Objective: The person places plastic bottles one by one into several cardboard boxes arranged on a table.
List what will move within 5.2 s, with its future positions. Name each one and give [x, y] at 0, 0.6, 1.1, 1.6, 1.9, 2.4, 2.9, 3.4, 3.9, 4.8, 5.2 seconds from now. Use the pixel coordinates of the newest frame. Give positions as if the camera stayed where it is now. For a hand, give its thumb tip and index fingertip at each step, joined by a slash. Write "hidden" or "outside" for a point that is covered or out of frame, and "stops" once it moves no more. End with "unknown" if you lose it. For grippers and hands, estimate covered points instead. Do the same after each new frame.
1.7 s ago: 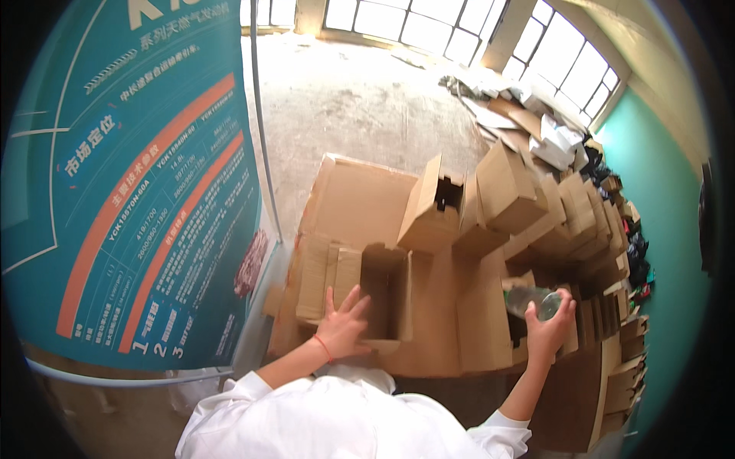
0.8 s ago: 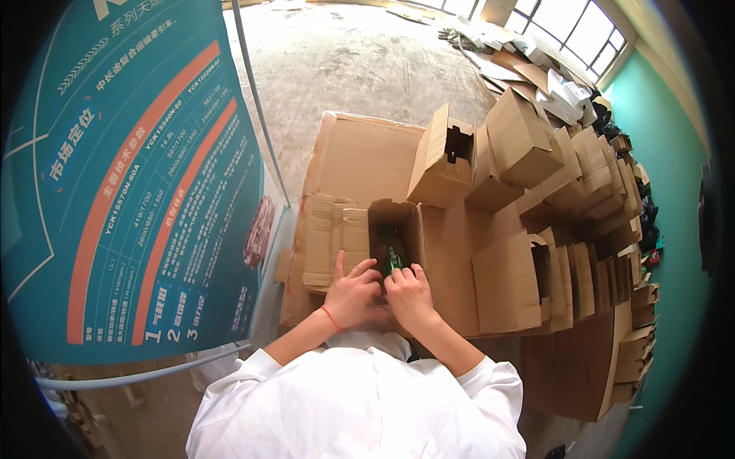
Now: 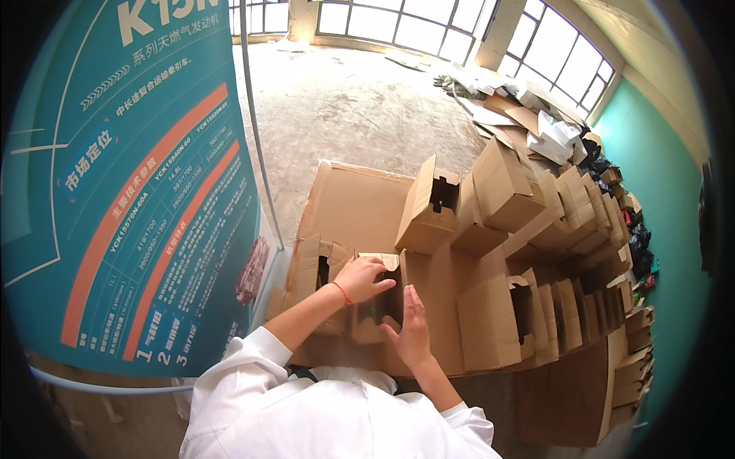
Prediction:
brown cardboard box: [498, 324] [498, 324] [498, 324] [498, 324] [488, 318] [429, 297] [435, 310] [442, 309] [442, 308] [424, 304] [428, 311]
left hand: [390, 286]/[385, 265] [388, 271]/[372, 267] [406, 290]/[402, 261] [392, 290]/[389, 272] [400, 288]/[401, 263] [407, 271]/[398, 236] [394, 284]/[416, 270] [424, 285]/[439, 257] [421, 277]/[426, 242] [407, 268]/[411, 255] [412, 276]/[416, 264]
right hand: [384, 325]/[407, 289] [380, 331]/[402, 295] [376, 332]/[397, 299] [465, 316]/[491, 294] [489, 325]/[494, 323] [399, 308]/[405, 309] [452, 348]/[447, 352] [445, 365]/[450, 345] [453, 336]/[489, 325] [536, 325]/[538, 319] [532, 326]/[527, 329]

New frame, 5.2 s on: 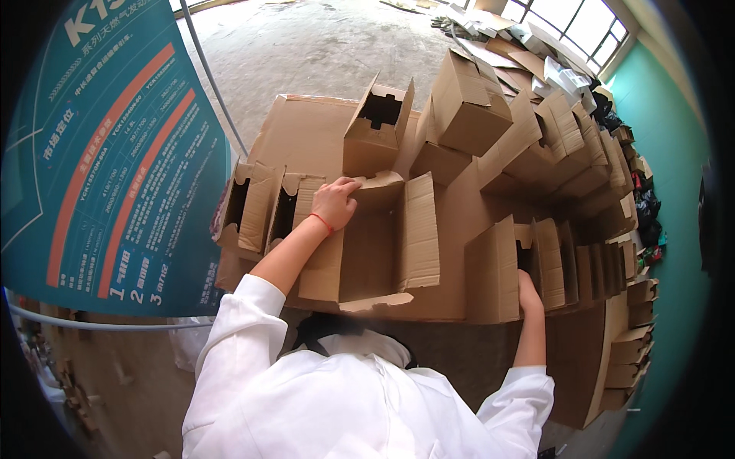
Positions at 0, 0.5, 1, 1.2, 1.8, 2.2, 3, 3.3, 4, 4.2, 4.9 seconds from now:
clear plastic bottle with green label: hidden hidden hidden hidden [540, 257] [370, 245] hidden hidden hidden hidden hidden
brown cardboard box: [372, 241] [372, 239] [372, 243] [371, 242] [374, 240] [368, 243] [374, 243] [365, 243] [370, 248] [357, 249] [355, 252]
brown cardboard box: [503, 271] [503, 271] [503, 271] [503, 271] [503, 271] [503, 271] [503, 271] [503, 271] [503, 271] [503, 271] [452, 252]
left hand: [351, 200]/[358, 187] [354, 200]/[361, 186] [353, 200]/[359, 186] [353, 199]/[360, 186] [354, 201]/[361, 186] [352, 201]/[360, 186] [368, 207]/[367, 185] [364, 225]/[348, 194] [388, 213]/[389, 180] [390, 212]/[386, 181] [397, 212]/[393, 182]
right hand: [505, 272]/[501, 276] [495, 303]/[496, 307] [496, 293]/[496, 297] [497, 289]/[498, 292] [541, 298]/[550, 258] [383, 269]/[394, 224] [406, 276]/[421, 236] [383, 282]/[411, 237] [389, 274]/[403, 248] [376, 279]/[386, 252] [446, 270]/[453, 279]

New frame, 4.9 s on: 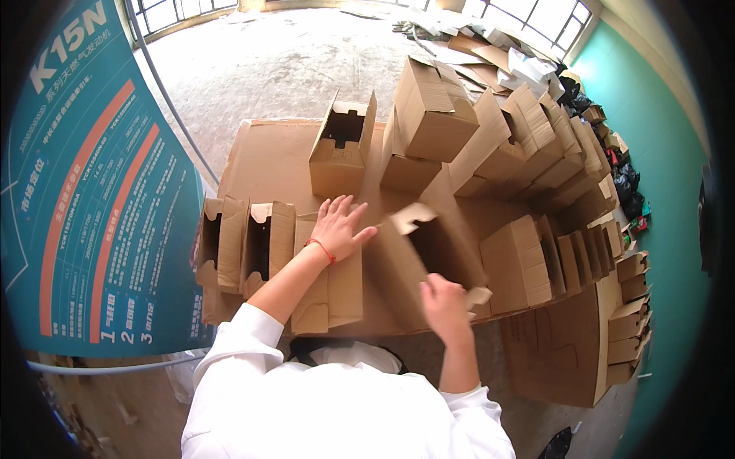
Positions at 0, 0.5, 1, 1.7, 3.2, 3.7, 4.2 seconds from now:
clear plastic bottle with green label: hidden hidden hidden hidden hidden [552, 250] [409, 269]
brown cardboard box: [430, 264] [412, 261] [401, 256] [397, 270] stops
left hand: [369, 230]/[363, 200] [389, 243]/[387, 235] [373, 230]/[376, 202] stops
right hand: [425, 283]/[434, 291] [370, 291]/[381, 284] [385, 329]/[394, 317] [519, 281]/[540, 265] [512, 269]/[519, 272] [547, 254]/[566, 245] [420, 290]/[432, 252]

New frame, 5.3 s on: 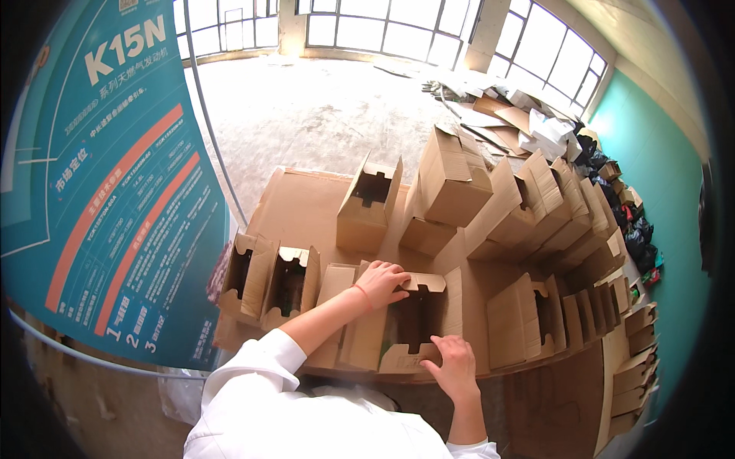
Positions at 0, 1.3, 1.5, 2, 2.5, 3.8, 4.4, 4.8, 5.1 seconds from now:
brown cardboard box: [411, 324] [411, 324] [411, 326] [403, 325] [405, 329] [389, 321] stops
brown cardboard box: [525, 321] [525, 321] [525, 321] [525, 321] [525, 321] [467, 330] [463, 323] [462, 326] [462, 334]
left hand: [402, 298]/[406, 283] [422, 313]/[433, 288] [420, 313]/[431, 285] [423, 319]/[433, 288] [435, 319]/[434, 299] [449, 301]/[452, 285] [441, 272]/[452, 258] [456, 276]/[457, 270] [450, 279]/[444, 278]
right hand: [424, 363]/[435, 340] [403, 355]/[406, 339] [434, 350]/[443, 333] [424, 349]/[424, 327] [525, 341]/[550, 332] [473, 373]/[472, 377] [454, 374]/[460, 367] [448, 384]/[453, 376] [473, 362]/[500, 341]

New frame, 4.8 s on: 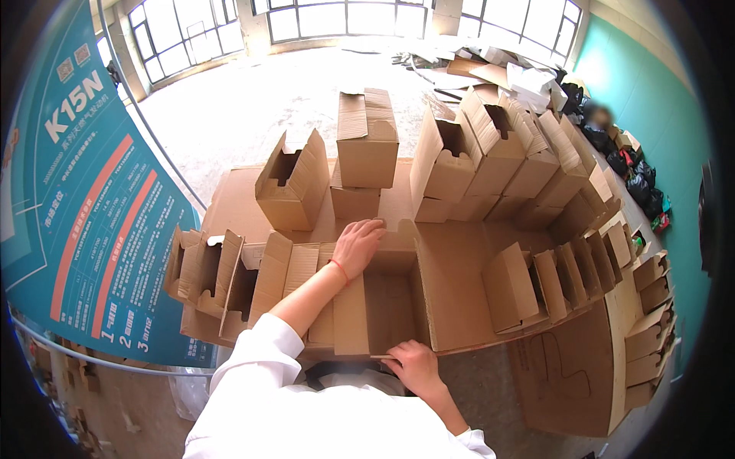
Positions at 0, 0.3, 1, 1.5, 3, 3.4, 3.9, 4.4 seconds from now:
clear plastic bottle with green label: hidden hidden hidden hidden hidden [543, 284] [443, 288] [392, 313]
right hand: [384, 364]/[389, 354] [409, 340]/[438, 313] [534, 287]/[534, 291] [521, 287]/[519, 289] [519, 320]/[526, 312] [532, 294]/[542, 281] [469, 313]/[482, 276] [397, 353]/[408, 327]

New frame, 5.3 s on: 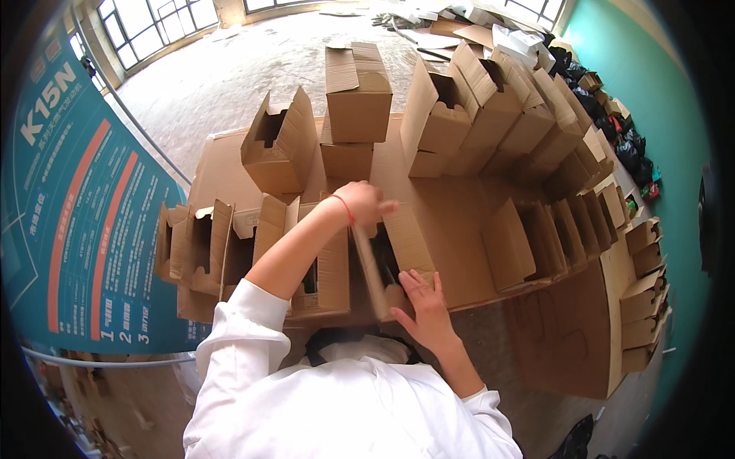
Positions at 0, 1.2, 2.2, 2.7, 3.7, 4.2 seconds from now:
brown cardboard box: [393, 258] [386, 271] stops
brown cardboard box: [517, 246] [522, 244] [467, 237] stops
left hand: [397, 217]/[382, 210] [414, 224]/[413, 222] [415, 205]/[425, 192] [408, 210]/[414, 204] [414, 206]/[416, 206] [415, 206]/[417, 206]
right hand: [398, 307]/[406, 274] [524, 256]/[539, 248] [422, 304]/[437, 277] [529, 254]/[530, 239] [535, 254]/[539, 254] [537, 244]/[537, 243]

